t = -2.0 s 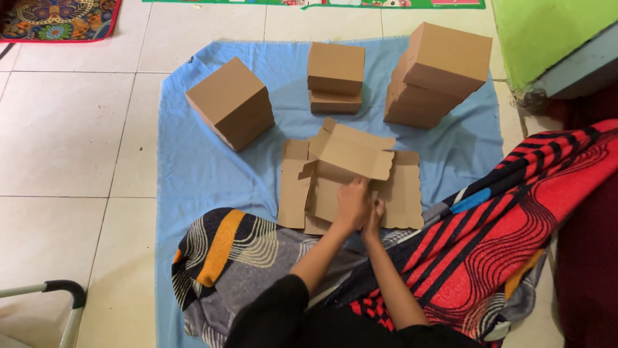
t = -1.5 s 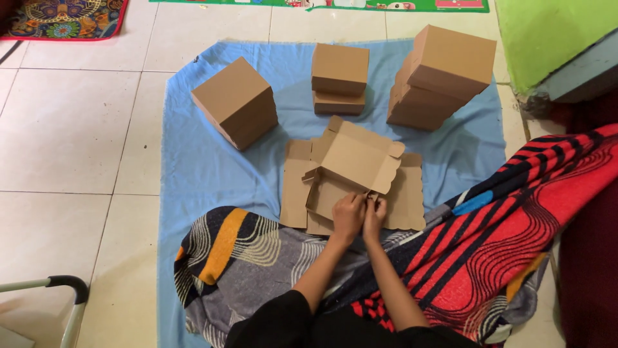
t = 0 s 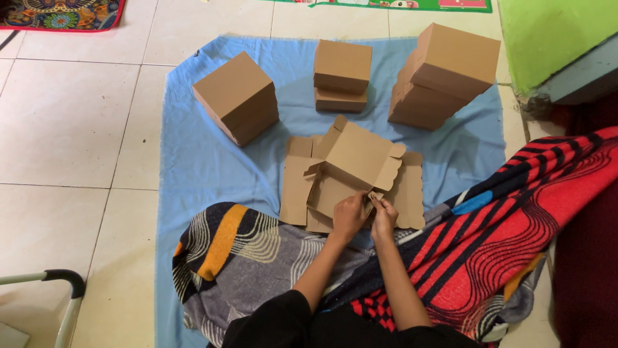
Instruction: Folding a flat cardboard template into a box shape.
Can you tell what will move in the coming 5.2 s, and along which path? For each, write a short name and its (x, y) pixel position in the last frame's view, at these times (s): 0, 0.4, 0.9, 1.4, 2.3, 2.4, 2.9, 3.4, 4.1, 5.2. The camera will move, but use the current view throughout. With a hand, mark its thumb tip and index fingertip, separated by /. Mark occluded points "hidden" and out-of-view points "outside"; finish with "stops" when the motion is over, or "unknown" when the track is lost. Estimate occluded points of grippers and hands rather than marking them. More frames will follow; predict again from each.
left hand: (359, 202)/(365, 193) (362, 203)/(366, 198) (364, 204)/(369, 199) (363, 202)/(369, 198) (363, 202)/(367, 199) (363, 203)/(367, 199) (363, 204)/(367, 201) (372, 209)/(371, 204) (326, 195)/(318, 185) (319, 193)/(321, 196)

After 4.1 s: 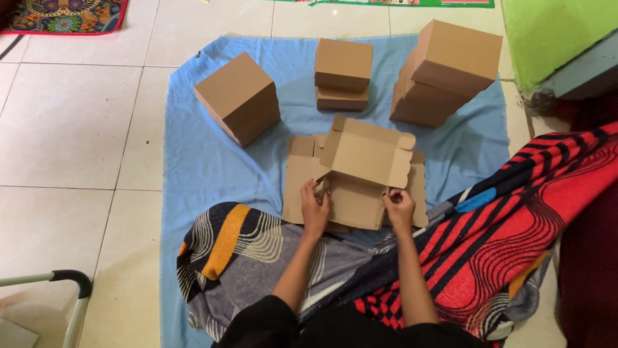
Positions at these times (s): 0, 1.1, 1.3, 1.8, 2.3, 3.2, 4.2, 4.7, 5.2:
brown cardboard box template with scalloped lid: (360, 179) (354, 178) (350, 174) (347, 171) (346, 172) (348, 173) (350, 170) (356, 167) (355, 168)
right hand: (385, 196)/(391, 194) (383, 194)/(388, 192) (376, 192)/(381, 188) (349, 210)/(373, 174) (351, 208)/(351, 188) (319, 173)/(314, 157) (323, 165)/(321, 164) (330, 157)/(329, 154) (334, 154)/(332, 153)

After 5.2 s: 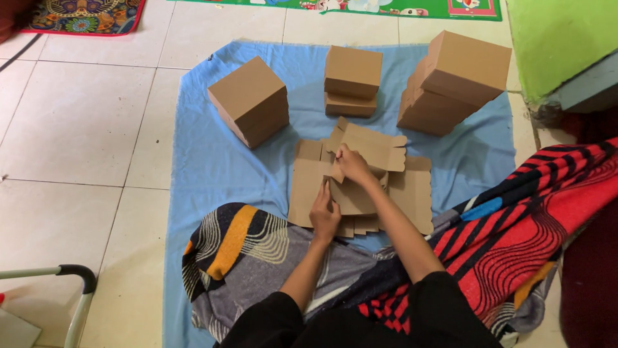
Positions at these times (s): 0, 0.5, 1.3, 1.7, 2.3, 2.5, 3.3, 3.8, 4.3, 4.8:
left hand: (332, 204)/(328, 181) (334, 203)/(338, 192) (325, 194)/(324, 193) (325, 192)/(326, 192) (323, 192)/(325, 192) (321, 192)/(324, 192) (321, 194)/(324, 190) (325, 188)/(320, 187) (327, 189)/(328, 188) (332, 190)/(328, 178)
right hand: (340, 159)/(338, 157) (340, 187)/(341, 182) (342, 194)/(337, 188) (341, 196)/(337, 189) (335, 194)/(335, 188) (332, 193)/(334, 187) (330, 192)/(334, 188) (334, 191)/(336, 187) (333, 194)/(336, 186) (335, 188)/(329, 192)

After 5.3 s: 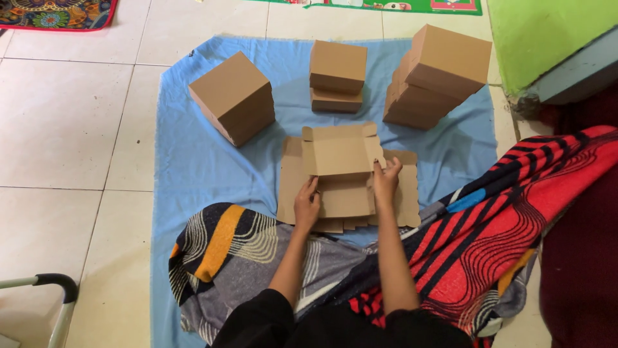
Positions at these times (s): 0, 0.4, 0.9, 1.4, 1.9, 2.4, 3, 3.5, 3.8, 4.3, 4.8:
brown cardboard box template with scalloped lid: (344, 175) (348, 178) (344, 179) (337, 191) (338, 187) (339, 186) (337, 186) (339, 185) (337, 185) (332, 188) (338, 184)
left hand: (318, 194)/(317, 175) (317, 195)/(319, 176) (330, 192)/(327, 186) (377, 200)/(365, 193) (367, 192)/(368, 192) (366, 190)/(370, 187) (369, 194)/(371, 192) (369, 193)/(374, 194) (366, 194)/(372, 194) (364, 197)/(369, 194) (345, 196)/(356, 195)
right hand: (375, 162)/(396, 158) (390, 152)/(392, 147) (384, 176)/(387, 165) (378, 190)/(370, 181) (386, 185)/(385, 183) (385, 183)/(386, 186) (381, 188)/(382, 190) (382, 192)/(384, 195) (379, 193)/(377, 194) (373, 194)/(376, 195) (369, 189)/(381, 168)

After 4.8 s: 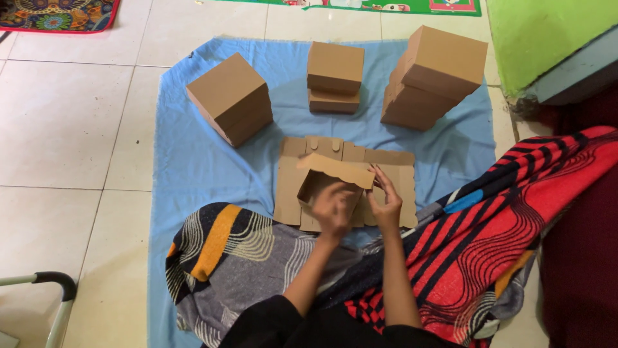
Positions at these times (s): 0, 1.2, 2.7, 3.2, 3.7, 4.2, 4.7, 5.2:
brown cardboard box template with scalloped lid: (334, 184) (332, 186) (333, 186) (337, 184) (339, 184) (343, 185) (349, 183) (351, 185)
left hand: (341, 195)/(352, 194) (299, 175)/(307, 161) (303, 170)/(306, 160) (305, 172)/(302, 164) (297, 175)/(303, 169) (303, 175)/(310, 170) (310, 172)/(317, 168) (318, 174)/(320, 172)

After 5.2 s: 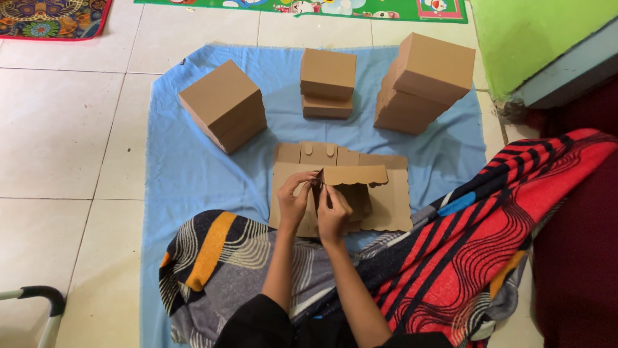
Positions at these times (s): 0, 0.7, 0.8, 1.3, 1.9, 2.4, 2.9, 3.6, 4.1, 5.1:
left hand: (313, 179)/(315, 178) (313, 180)/(314, 179) (311, 180)/(312, 179) (308, 180)/(309, 179) (306, 181)/(305, 179) (309, 183)/(309, 180) (306, 186)/(309, 183) (308, 194)/(306, 188) (310, 187)/(299, 170) (301, 193)/(312, 175)
right hand: (324, 186)/(323, 184) (322, 186)/(319, 182) (320, 186)/(316, 181) (316, 186)/(312, 184) (316, 187)/(314, 184) (316, 187)/(313, 183) (314, 187)/(315, 185) (312, 192)/(314, 189) (313, 191)/(317, 178) (372, 199)/(361, 176)

